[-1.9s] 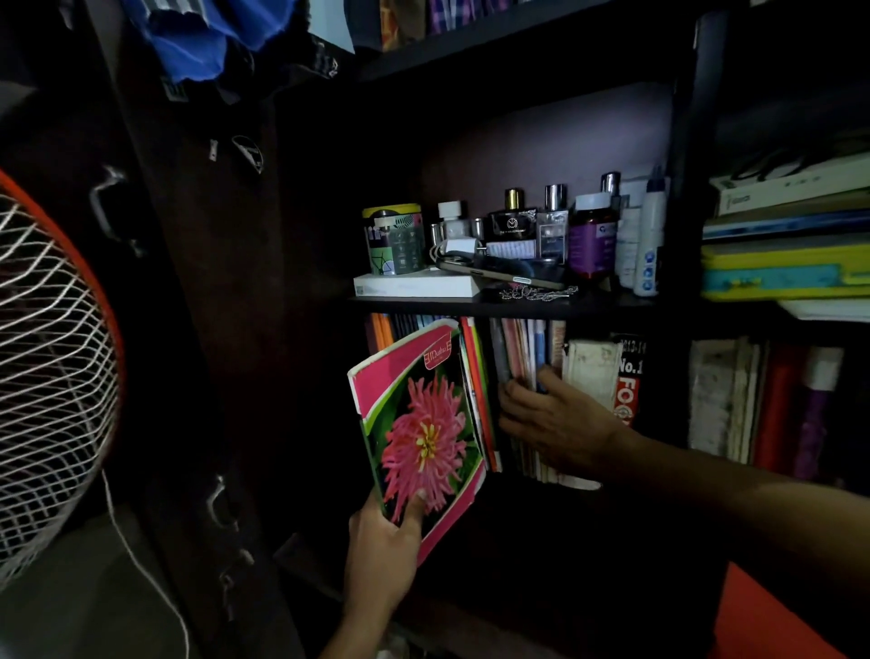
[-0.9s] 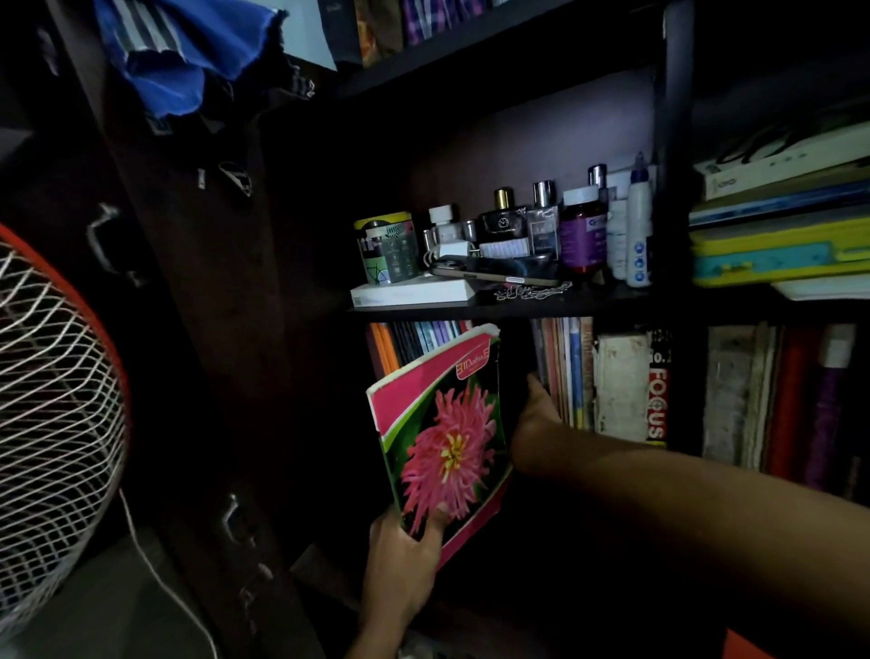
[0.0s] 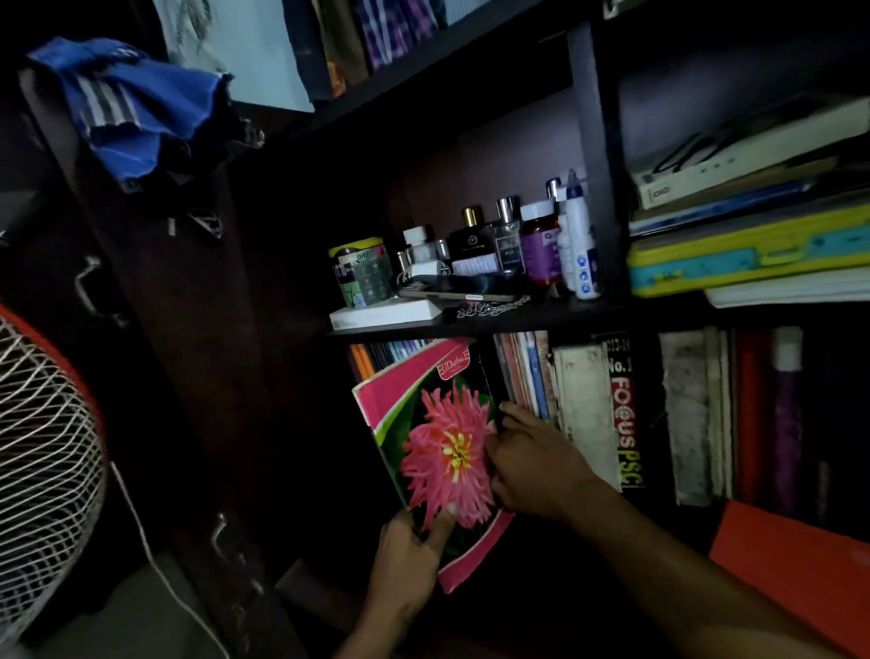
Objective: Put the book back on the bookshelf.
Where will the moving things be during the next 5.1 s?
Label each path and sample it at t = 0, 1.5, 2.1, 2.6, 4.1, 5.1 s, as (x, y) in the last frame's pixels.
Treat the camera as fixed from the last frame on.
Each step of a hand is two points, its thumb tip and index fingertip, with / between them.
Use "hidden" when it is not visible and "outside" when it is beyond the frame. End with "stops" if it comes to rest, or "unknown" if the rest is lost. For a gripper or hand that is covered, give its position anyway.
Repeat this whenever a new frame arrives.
pink flower notebook: (438, 455) (470, 411) stops
red-orange notebook: (802, 571) (802, 571) outside (640, 643) (327, 539) (347, 463)
purple checked notebook: hidden hidden outside outside (489, 622) (462, 588)
left hand: (458, 499)/(446, 512) (566, 547)/(519, 516) (574, 569)/(562, 546) (565, 595)/(556, 586) (288, 549)/(274, 518) (332, 497)/(311, 484)
right hand: (486, 479)/(496, 463) (516, 493)/(505, 462) (697, 572)/(694, 512) (636, 658)/(667, 601) (524, 612)/(580, 549) (451, 452)/(409, 400)

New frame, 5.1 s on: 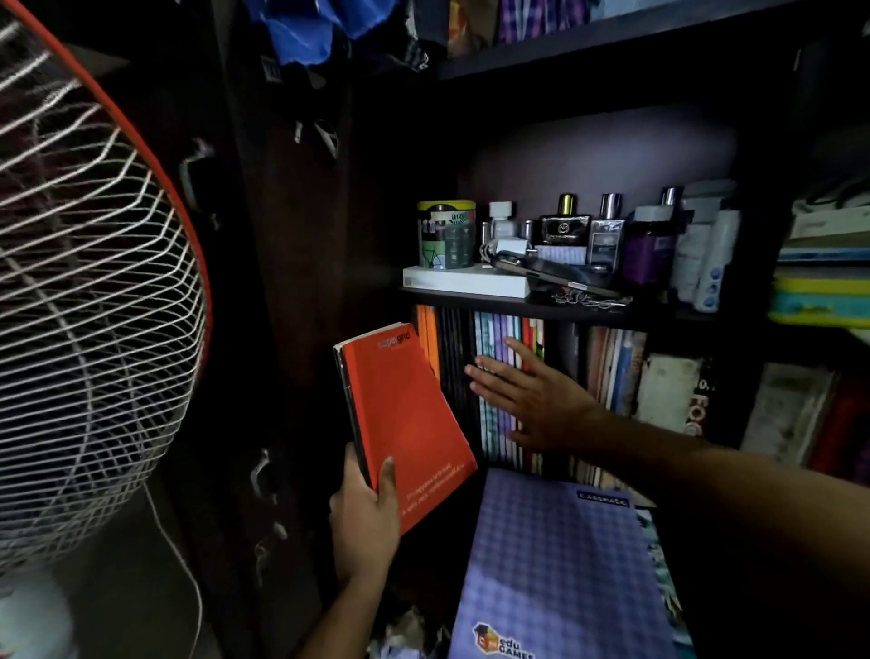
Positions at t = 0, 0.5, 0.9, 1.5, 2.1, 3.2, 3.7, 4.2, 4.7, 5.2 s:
red-orange notebook: (406, 424) (406, 421) (411, 417) (440, 420) (493, 387) (511, 371) (498, 359) stops
purple checked notebook: (564, 573) (564, 573) (564, 573) (564, 573) (564, 573) (564, 573) (564, 573) (544, 554) (565, 439) (533, 441)
left hand: (388, 455)/(360, 438) (392, 455)/(357, 435) (395, 450)/(365, 435) (440, 491)/(416, 474) (493, 457)/(469, 457) (493, 454)/(496, 443) (517, 485)/(512, 461) (472, 472)/(443, 423) (461, 359)/(433, 305) (487, 427)/(477, 420)
right hand: (504, 433)/(472, 374) (492, 412)/(488, 378) (506, 413)/(488, 378) (490, 441)/(506, 397) (496, 462)/(500, 429) (517, 428)/(511, 421) (509, 433)/(510, 389) (513, 425)/(513, 390) (506, 431)/(516, 383) (501, 448)/(508, 407)

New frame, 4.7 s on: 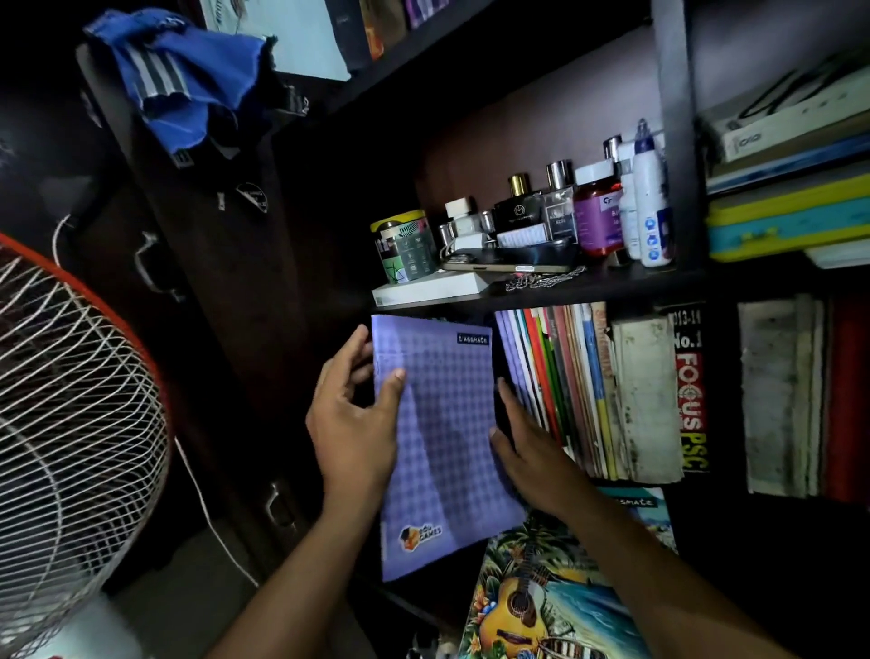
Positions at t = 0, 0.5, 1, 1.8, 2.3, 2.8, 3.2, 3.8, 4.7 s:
purple checked notebook: (442, 442) (471, 440) (461, 420) (470, 402) (472, 371) (482, 364) stops
teal notebook with guitar and beach cover: (557, 598) (557, 598) (557, 598) (557, 598) (557, 598) (557, 598) (557, 598) (557, 598) (576, 634)
left hand: (399, 372)/(362, 326) (459, 430)/(449, 424) (442, 438)/(437, 428) (484, 432)/(455, 420) (478, 407)/(465, 381) (498, 429)/(485, 367) (482, 424)/(451, 372) (490, 412)/(456, 367) (542, 512)/(514, 477)
right hand: (487, 429)/(494, 379) (493, 446)/(499, 403) (497, 494)/(499, 394) (502, 428)/(516, 436) (505, 434)/(516, 433) (511, 437)/(507, 415) (499, 439)/(504, 398) (485, 448)/(490, 389) (570, 514)/(573, 473)

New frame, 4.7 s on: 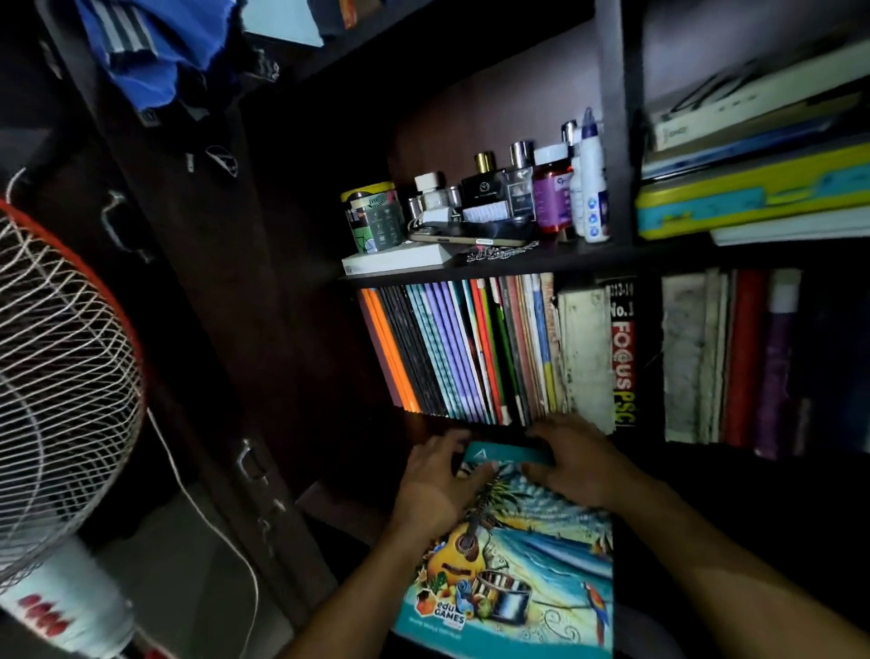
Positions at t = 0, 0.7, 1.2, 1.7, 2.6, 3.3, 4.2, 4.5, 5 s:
teal notebook with guitar and beach cover: (514, 557) (506, 504) (477, 402) (407, 394) (406, 396) (414, 384) (467, 333) (463, 329) (456, 348)
left hand: (492, 462)/(471, 433) (460, 453)/(461, 429) (491, 483)/(482, 467) (425, 445)/(408, 456) (433, 451)/(412, 439) (427, 434)/(425, 427) (475, 383)/(476, 397) (485, 377)/(489, 387) (448, 388)/(407, 346)
right hand: (516, 462)/(522, 429) (524, 390)/(552, 356) (515, 404)/(540, 349) (468, 426)/(477, 376) (444, 397)/(474, 353) (461, 383)/(488, 340) (474, 372)/(483, 392) (466, 387)/(469, 379) (461, 382)/(448, 317)

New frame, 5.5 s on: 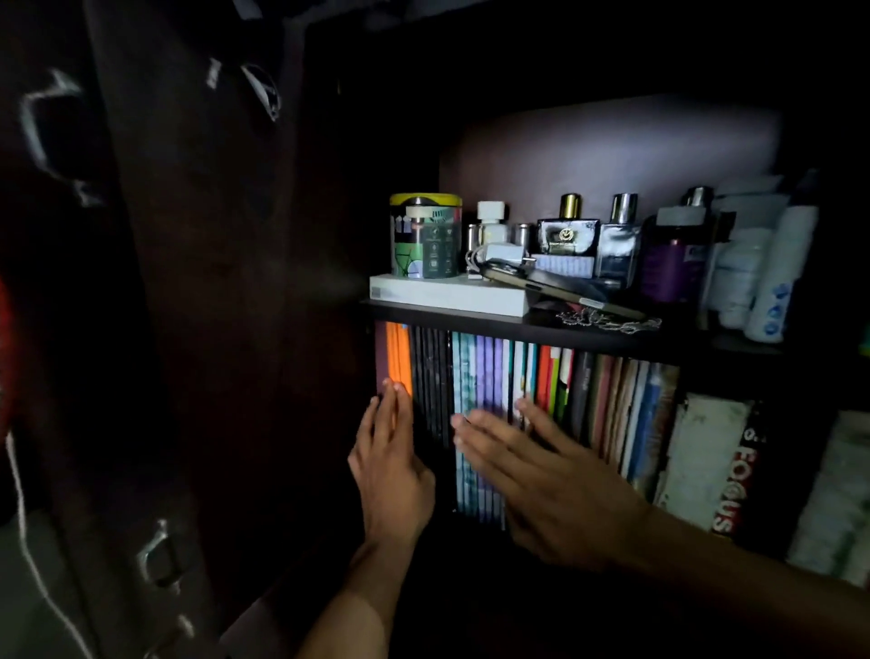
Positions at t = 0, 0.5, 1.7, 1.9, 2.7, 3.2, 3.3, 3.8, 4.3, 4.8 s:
left hand: (415, 472)/(397, 385) (487, 464)/(436, 392) (643, 533)/(680, 454) (656, 538)/(696, 455) (789, 575)/(862, 492) (801, 594)/(860, 498) (802, 614)/outside outside outside outside
right hand: (506, 500)/(468, 422) (500, 467)/(471, 395) (682, 585)/(708, 471) (674, 579)/(691, 465) (830, 626)/outside outside outside outside outside outside

